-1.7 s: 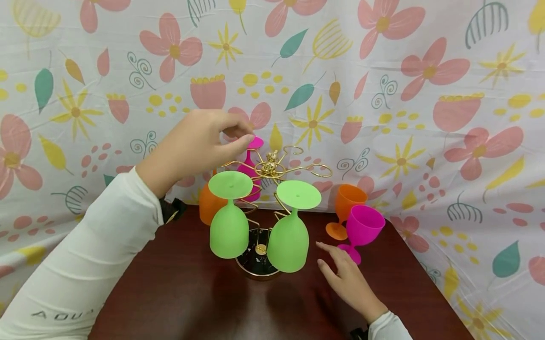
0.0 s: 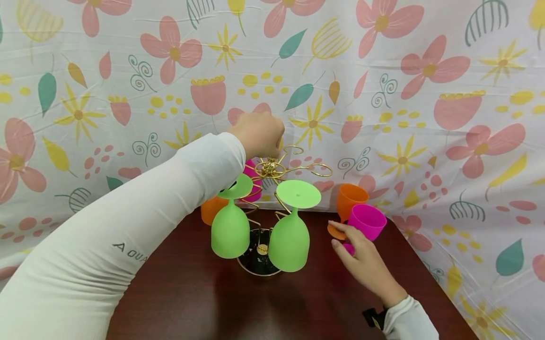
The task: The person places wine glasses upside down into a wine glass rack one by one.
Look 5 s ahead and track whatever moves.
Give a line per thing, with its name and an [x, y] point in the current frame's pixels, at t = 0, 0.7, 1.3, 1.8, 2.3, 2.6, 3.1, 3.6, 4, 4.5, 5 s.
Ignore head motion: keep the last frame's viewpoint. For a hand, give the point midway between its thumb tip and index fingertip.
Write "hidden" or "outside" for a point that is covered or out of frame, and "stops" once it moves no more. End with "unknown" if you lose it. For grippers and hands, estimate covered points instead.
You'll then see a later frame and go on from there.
green plastic wine glass: [290, 235] [290, 235] [290, 235] [290, 235] [284, 241] [278, 243] [250, 239] [248, 234] [248, 234] [248, 234] [240, 230]
left hand: [279, 150] [281, 156] [279, 158] [282, 159] [281, 161] [279, 161] [278, 160] [276, 157] [278, 153] [278, 156] [278, 158]
right hand: [339, 231] [337, 141] [299, 142] [292, 147] [296, 153] [301, 158] [309, 164] [311, 166] [307, 159] [305, 164] [311, 175]

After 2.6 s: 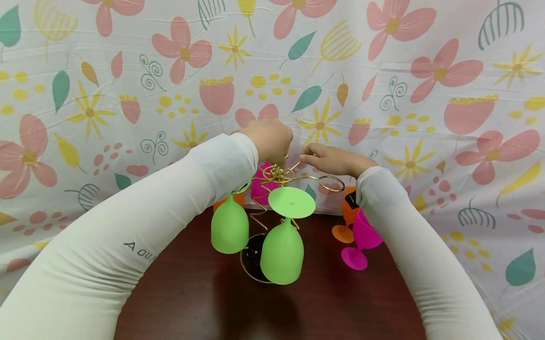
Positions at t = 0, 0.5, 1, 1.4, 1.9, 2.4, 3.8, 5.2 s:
green plastic wine glass: [284, 245] [256, 239] [254, 234] [254, 234] [254, 234] [246, 230] [237, 224] [229, 215]
right hand: [308, 159] [316, 166] [318, 168] [314, 161] [312, 165] [318, 177] [319, 176] [319, 185]

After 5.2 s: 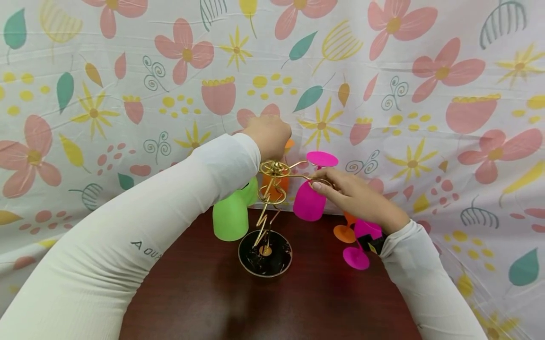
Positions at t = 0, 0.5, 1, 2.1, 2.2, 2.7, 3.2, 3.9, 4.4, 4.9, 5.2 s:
green plastic wine glass: [231, 213] [231, 213] [233, 209] [236, 199] [236, 199] [235, 193] stops
left hand: [287, 152] [286, 152] [289, 151] [292, 156] [292, 156] [291, 162] [287, 156] [266, 175] [248, 192] [238, 216] [237, 222]
right hand: [320, 185] [320, 190] [320, 191] [308, 199] [308, 198] [308, 199] [309, 199] [312, 198] [317, 198] [318, 200] [324, 200]

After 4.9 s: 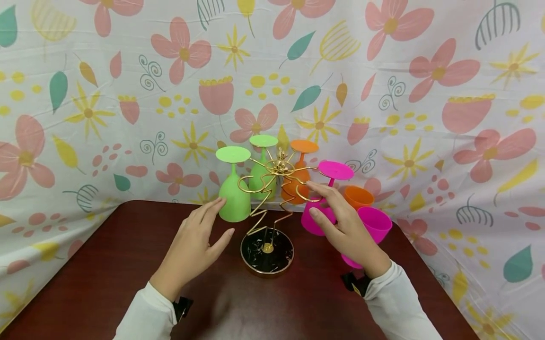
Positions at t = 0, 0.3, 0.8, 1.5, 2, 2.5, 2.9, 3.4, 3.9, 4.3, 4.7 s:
pink plastic wine glass: [375, 226] [375, 226] [375, 226] [375, 226] [375, 226] [361, 229] [359, 230] [358, 232] [356, 240] [347, 246] [339, 247]
left hand: [237, 216] [235, 223] [231, 234] [228, 242] stops
right hand: [317, 200] [323, 200] [327, 215] [330, 236] [358, 223] [372, 216] [368, 214] [368, 215] [372, 218] [372, 222] [366, 231]

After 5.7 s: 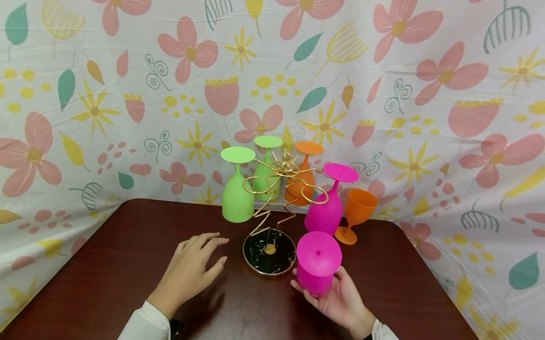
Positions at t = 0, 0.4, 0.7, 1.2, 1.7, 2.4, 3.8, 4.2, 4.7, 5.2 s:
pink plastic wine glass: [316, 269] [312, 270] [307, 272] [294, 278] [290, 279] [277, 276] [263, 276] [262, 277] [256, 270] [240, 249]
left hand: [235, 250] [246, 254] [267, 253] [304, 265] [304, 264] [293, 258] [280, 255] [278, 256] [270, 248] [248, 226]
right hand: [327, 261] [319, 268] [313, 271] [302, 273] [296, 275] [297, 270] [318, 202] [314, 202] stops

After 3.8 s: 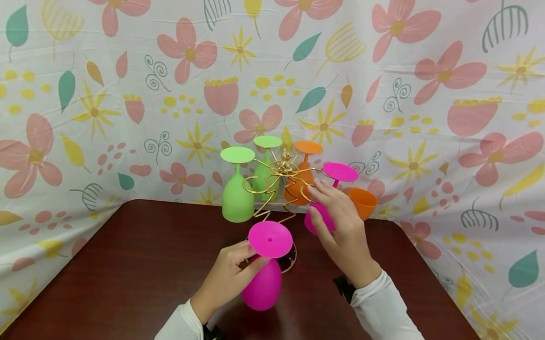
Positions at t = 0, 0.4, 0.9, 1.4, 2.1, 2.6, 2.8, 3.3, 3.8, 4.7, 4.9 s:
pink plastic wine glass: [263, 276] [262, 276] [256, 269] [240, 248] [217, 224] [237, 218] [246, 220] [253, 225] stops
left hand: [280, 254] [278, 255] [270, 248] [248, 226] [232, 197] [254, 190] [263, 193] [272, 199] [269, 204] [253, 213] [249, 217]

